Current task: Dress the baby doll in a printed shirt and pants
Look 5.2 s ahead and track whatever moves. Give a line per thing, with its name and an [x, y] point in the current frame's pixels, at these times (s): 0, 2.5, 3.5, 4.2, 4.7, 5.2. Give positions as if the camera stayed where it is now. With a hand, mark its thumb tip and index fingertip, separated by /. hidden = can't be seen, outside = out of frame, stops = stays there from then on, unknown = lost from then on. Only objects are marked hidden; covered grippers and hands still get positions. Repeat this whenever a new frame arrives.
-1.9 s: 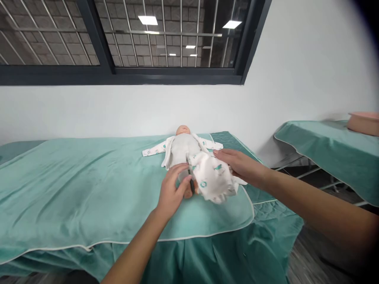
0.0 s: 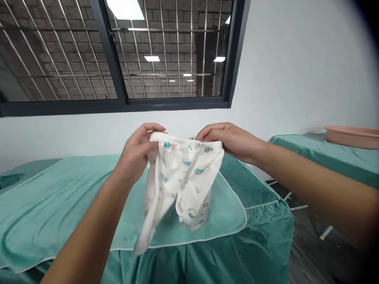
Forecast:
white printed baby pants: [181, 177] [182, 186] [192, 190] [186, 191] [188, 190] [198, 218]
left hand: [162, 146]/[165, 133] [182, 151]/[180, 160] [194, 175]/[195, 178] [186, 171]/[189, 171] [184, 176]/[188, 174] [196, 205]/[200, 205]
right hand: [203, 142]/[195, 143] [195, 164]/[191, 143] [192, 161]/[189, 164] [188, 180]/[184, 183] [193, 172]/[188, 174] [205, 200]/[204, 200]

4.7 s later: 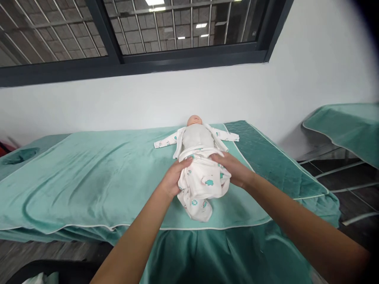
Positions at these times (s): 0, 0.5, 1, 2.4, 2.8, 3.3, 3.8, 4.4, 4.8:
white printed baby pants: [201, 180] [214, 215] [209, 194] [209, 167] [206, 162] [204, 161] stops
left hand: [195, 161]/[201, 157] [213, 200]/[217, 197] [210, 175]/[209, 179] [206, 146]/[208, 143] [201, 140]/[203, 137] [196, 144]/[194, 144] [195, 145]/[193, 147] [190, 143]/[190, 146] [197, 148]/[197, 148]
right hand: [210, 157]/[202, 157] [224, 193]/[221, 190] [223, 177]/[221, 182] [222, 159]/[218, 160] [217, 151]/[217, 153] [199, 150]/[198, 146] [201, 140]/[201, 142] [202, 149]/[195, 146] [200, 145]/[197, 146]

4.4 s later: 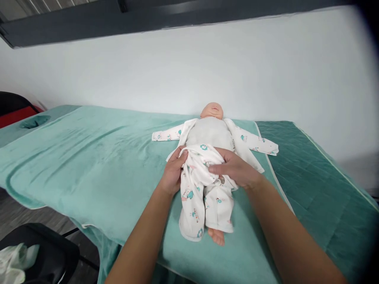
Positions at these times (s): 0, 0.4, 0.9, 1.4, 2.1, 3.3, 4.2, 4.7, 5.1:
white printed baby pants: [205, 186] [205, 187] [202, 194] [207, 185] [213, 208] [208, 232] [207, 213] [206, 197] [205, 194]
left hand: [190, 151]/[191, 154] [199, 162]/[202, 158] [190, 155]/[193, 156] [198, 161]/[201, 153] [195, 196]/[200, 194] [183, 238]/[184, 235] [176, 193]/[179, 195] [181, 173]/[181, 175] [180, 173]/[180, 176]
right hand: [206, 169]/[198, 156] [206, 159]/[202, 157] [195, 185]/[191, 176] [204, 156]/[198, 152] [204, 185]/[202, 178] [200, 214]/[216, 202] [202, 198]/[208, 194] [200, 177]/[204, 182] [198, 171]/[197, 173]

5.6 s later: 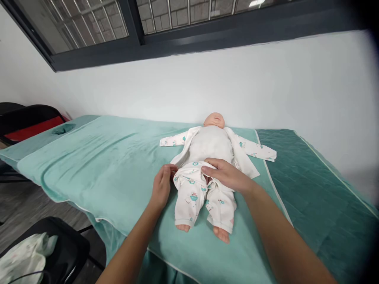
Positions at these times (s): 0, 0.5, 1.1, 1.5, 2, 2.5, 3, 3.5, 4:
white printed baby pants: [204, 193] [205, 195] [205, 195] [205, 195] [205, 193] [205, 186] [204, 184] stops
left hand: [170, 166]/[177, 168] [184, 179]/[186, 172] [185, 181]/[183, 177] [184, 178]/[181, 174] [184, 175]/[181, 173] [184, 155]/[184, 156] [183, 152]/[183, 153] [183, 152]/[182, 153] [185, 148]/[186, 147]
right hand: [201, 167]/[205, 176] [201, 166]/[202, 174] [200, 167]/[201, 174] [200, 167]/[200, 174] [204, 164]/[199, 161] [218, 161]/[215, 153] [224, 160]/[223, 157] [228, 147]/[227, 144] [225, 148]/[227, 149]

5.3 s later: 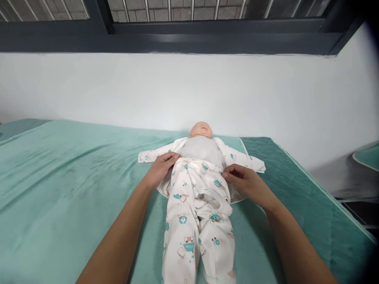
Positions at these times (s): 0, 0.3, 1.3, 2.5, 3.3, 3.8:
left hand: [179, 156]/[181, 161] [184, 161]/[184, 162] [179, 156]/[179, 160] [176, 157]/[175, 162] [185, 166]/[183, 160] [183, 168]/[183, 162]
right hand: [223, 173]/[225, 177] [223, 178]/[226, 181] [222, 156]/[228, 164] [224, 168]/[224, 167] [220, 168]/[218, 164] [222, 167]/[219, 164]

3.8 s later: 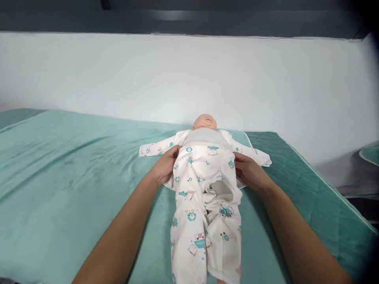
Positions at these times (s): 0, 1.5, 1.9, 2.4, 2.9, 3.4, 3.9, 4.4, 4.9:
left hand: [186, 162]/[186, 155] [186, 156]/[185, 151] [181, 147]/[180, 145] [193, 141]/[195, 140] [202, 141]/[197, 143] [192, 132]/[188, 135] [193, 133]/[189, 135] [192, 135]/[189, 138] [190, 138]/[190, 138]
right hand: [228, 161]/[224, 158] [230, 159]/[226, 154] [233, 157]/[230, 153] [232, 151]/[231, 150] [224, 150]/[222, 147] [211, 139]/[213, 142] [217, 138]/[216, 145] [216, 136]/[217, 142] [218, 138]/[217, 141]

